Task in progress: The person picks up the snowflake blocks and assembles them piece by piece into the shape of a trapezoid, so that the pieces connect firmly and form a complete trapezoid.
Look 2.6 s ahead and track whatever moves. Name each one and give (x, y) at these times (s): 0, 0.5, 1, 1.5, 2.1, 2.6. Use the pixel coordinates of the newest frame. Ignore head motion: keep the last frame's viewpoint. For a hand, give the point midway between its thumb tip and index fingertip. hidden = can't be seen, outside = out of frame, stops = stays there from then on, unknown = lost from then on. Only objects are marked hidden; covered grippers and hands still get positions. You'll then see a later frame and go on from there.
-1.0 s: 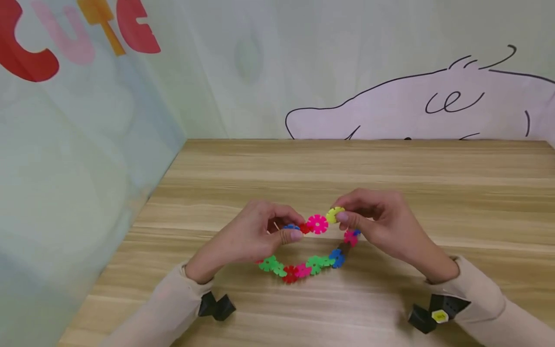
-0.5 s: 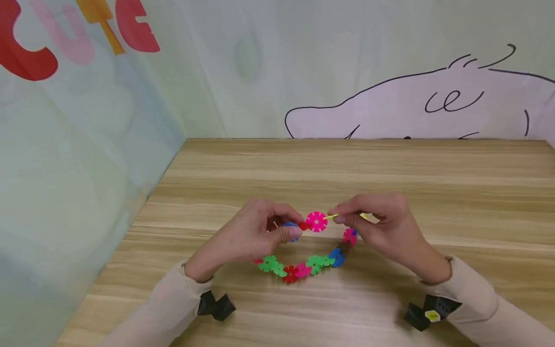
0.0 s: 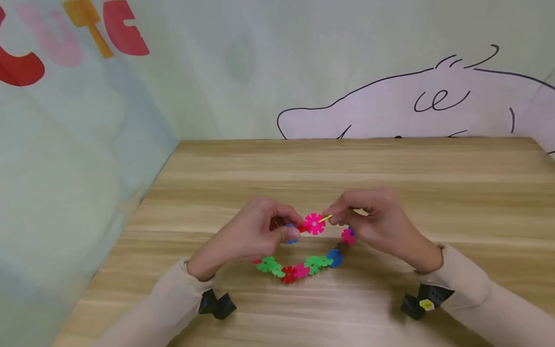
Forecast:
yellow snowflake block: (327, 218) (328, 204) (328, 208) (336, 217) (342, 221) (345, 215)
chain of multicolored snowflake blocks: (300, 271) (316, 276) (312, 278) (312, 280) (312, 284) (321, 286)
left hand: (290, 234) (310, 218) (311, 217) (318, 226) (323, 227) (330, 223)
right hand: (319, 217) (320, 205) (364, 224) (352, 213) (344, 210) (346, 204)

